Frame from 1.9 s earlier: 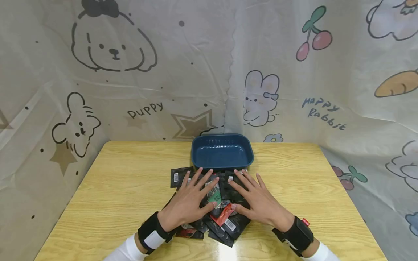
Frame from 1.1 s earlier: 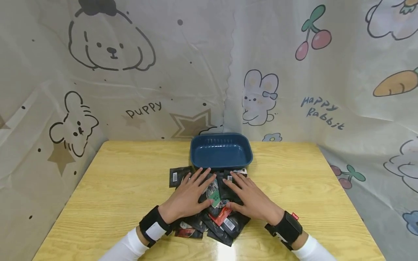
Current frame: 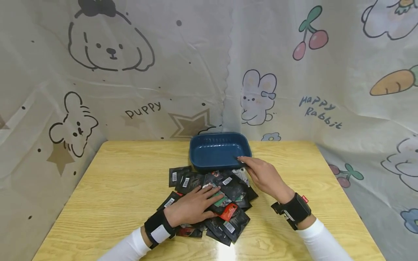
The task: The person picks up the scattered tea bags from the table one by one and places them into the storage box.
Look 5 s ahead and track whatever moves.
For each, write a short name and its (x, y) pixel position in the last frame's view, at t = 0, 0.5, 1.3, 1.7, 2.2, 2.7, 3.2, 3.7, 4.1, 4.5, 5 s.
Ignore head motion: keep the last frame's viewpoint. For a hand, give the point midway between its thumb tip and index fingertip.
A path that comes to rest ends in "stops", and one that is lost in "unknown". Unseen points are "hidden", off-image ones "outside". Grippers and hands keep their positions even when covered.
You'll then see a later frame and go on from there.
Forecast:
black tea bag with barcode: (240, 161) (233, 147) (221, 159) (225, 157) (225, 157) (225, 157) (225, 157) (225, 157) hidden hidden hidden
green-label tea bag: (221, 200) (218, 205) (212, 195) (203, 152) (213, 137) (211, 154) stops
black tea bag with barcode: (232, 186) (232, 186) (232, 186) (231, 187) (227, 188) (242, 167) (236, 137) (228, 137) (225, 152) stops
black tea bag with barcode: hidden hidden hidden hidden hidden (228, 189) (231, 194) (233, 193) (234, 194) (225, 177) (213, 144)
left hand: (217, 203) (214, 208) (205, 192) (192, 156) (203, 140) (210, 151) (229, 195) (229, 200) (226, 195) (218, 174) (209, 144)
right hand: (236, 162) (227, 147) (221, 158) (225, 191) (228, 184) (241, 170) (236, 141) (225, 139) (223, 149) (235, 169) (223, 210)

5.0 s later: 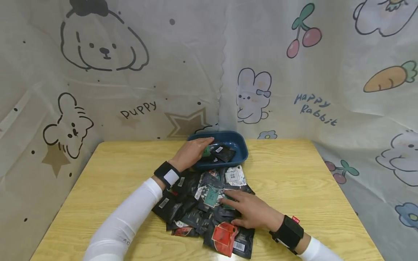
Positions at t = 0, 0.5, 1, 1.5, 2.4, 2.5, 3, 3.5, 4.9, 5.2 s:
black tea bag with barcode: (209, 143) (209, 151) (203, 153) (203, 153) (203, 153) (203, 153) (203, 153) hidden hidden hidden
green-label tea bag: (229, 202) (230, 197) (231, 193) (234, 145) (219, 148) stops
green-label tea bag: (212, 196) (212, 196) (212, 196) (214, 195) (212, 201) (212, 201) (214, 200) (211, 144) (203, 153) (203, 153)
red tea bag: (224, 238) (224, 238) (224, 238) (224, 238) (224, 238) (224, 238) (224, 238) (222, 253) hidden hidden
left hand: (205, 143) (207, 142) (207, 171) (209, 205) (209, 210) (208, 211) (208, 197) (206, 148) (213, 202) (210, 205)
right hand: (220, 208) (222, 206) (232, 195) (232, 151) (217, 148) (218, 155) (216, 225) (214, 255) (227, 144) (222, 141)

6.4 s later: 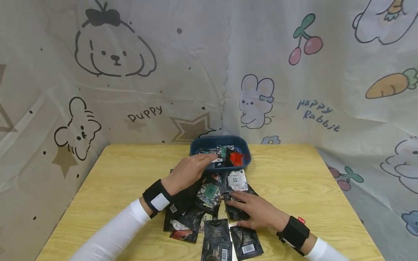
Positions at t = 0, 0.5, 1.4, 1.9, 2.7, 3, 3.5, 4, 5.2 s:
white-label tea bag: (216, 157) (216, 141) (213, 157) (213, 157) (213, 157) (213, 157) (213, 157) hidden hidden
black tea bag with barcode: (234, 206) (232, 206) (235, 175) (228, 137) (232, 153) (232, 153) (232, 153) (232, 153) hidden
green-label tea bag: (210, 192) (210, 192) (210, 192) (212, 195) (213, 203) (217, 197) (214, 150) (217, 158) (213, 162)
black tea bag with barcode: (246, 242) (246, 242) (246, 242) (246, 242) (246, 242) (246, 242) (243, 243) (240, 232) (231, 154)
left hand: (208, 159) (208, 142) (209, 185) (209, 201) (212, 202) (213, 194) (210, 153) (213, 155) (223, 249)
right hand: (226, 208) (227, 206) (234, 176) (226, 142) (224, 169) (229, 212) (234, 243) (235, 230) (232, 156)

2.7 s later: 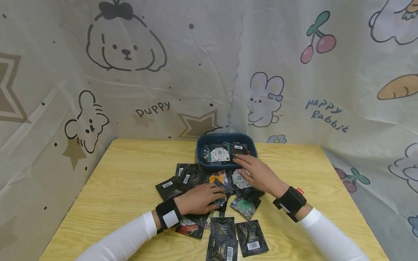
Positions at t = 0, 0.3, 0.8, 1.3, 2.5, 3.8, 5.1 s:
green-label tea bag: (220, 199) (224, 194) (222, 147) (225, 155) (221, 159) stops
black tea bag with barcode: (251, 238) (251, 238) (249, 240) (246, 229) (238, 151) stops
black tea bag with red label: (223, 228) (223, 228) (223, 228) (223, 228) (225, 228) (219, 147) (216, 149)
black tea bag with barcode: (222, 249) (222, 249) (222, 249) (222, 249) (222, 249) (222, 237) (238, 205)
left hand: (218, 199) (219, 191) (217, 150) (220, 152) (229, 246) (209, 149) (194, 179)
right hand: (231, 166) (235, 209) (240, 240) (241, 227) (240, 154) (216, 243) (235, 201)

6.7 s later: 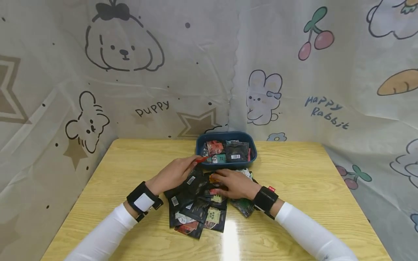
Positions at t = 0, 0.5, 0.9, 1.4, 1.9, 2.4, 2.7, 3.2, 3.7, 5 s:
black tea bag with red label: (201, 159) (215, 148) (218, 149) (218, 151) (215, 153) (215, 153) (215, 153) (215, 153) hidden hidden
orange-label tea bag: (214, 179) (213, 180) (217, 188) (235, 175) (242, 147) (235, 143) (231, 154) stops
black tea bag with barcode: hidden hidden hidden hidden (187, 197) (189, 199) (187, 193) (198, 164) (216, 149) (216, 157)
white-label tea bag: (242, 176) (242, 176) (242, 176) (242, 176) (242, 176) (242, 176) (242, 176) (238, 178) (238, 185) (243, 140)
left hand: (196, 161) (212, 145) (213, 143) (210, 153) (191, 189) (190, 196) (187, 193) (193, 165) (210, 145) (208, 202)
right hand: (209, 182) (210, 180) (215, 187) (235, 176) (241, 148) (229, 143) (231, 151) (230, 179) (231, 180) (243, 141)

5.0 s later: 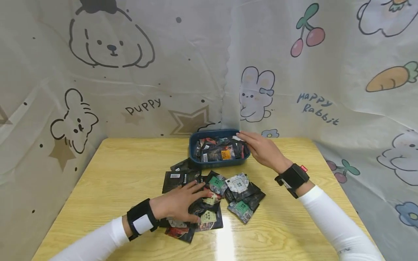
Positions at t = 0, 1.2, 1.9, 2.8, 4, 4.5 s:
white-label tea bag: (237, 138) (226, 151) stops
black tea bag with barcode: (195, 208) (198, 208) (209, 143) (206, 154) stops
green-label tea bag: (217, 184) (215, 181) (213, 184) (251, 150) (234, 142) (234, 142)
black tea bag with red label: (215, 193) (215, 193) (215, 193) (215, 193) (219, 198) (219, 180)
left hand: (202, 200) (195, 206) (203, 148) (213, 179) (212, 195) (209, 177)
right hand: (236, 139) (207, 184) (211, 186) (247, 152) (230, 169) (226, 187)

